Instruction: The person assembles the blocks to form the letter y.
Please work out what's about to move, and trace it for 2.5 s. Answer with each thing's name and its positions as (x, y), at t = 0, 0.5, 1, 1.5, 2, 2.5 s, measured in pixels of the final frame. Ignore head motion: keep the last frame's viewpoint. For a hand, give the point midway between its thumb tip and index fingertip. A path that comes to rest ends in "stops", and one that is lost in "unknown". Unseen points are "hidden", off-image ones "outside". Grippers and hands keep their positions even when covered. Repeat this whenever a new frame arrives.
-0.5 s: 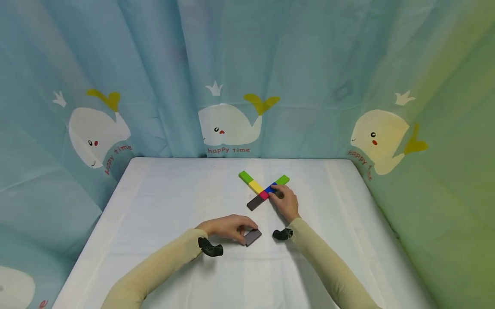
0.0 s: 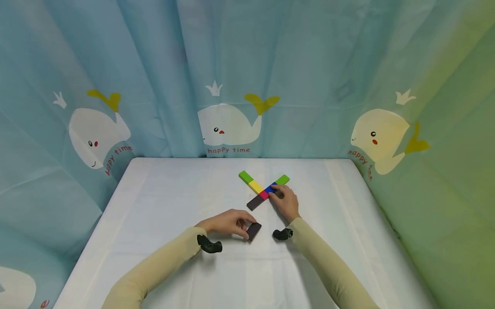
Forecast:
dark brown rectangular block: (253, 231) (235, 216) (240, 213) stops
left hand: (262, 231) (246, 214) (250, 211) (253, 211) stops

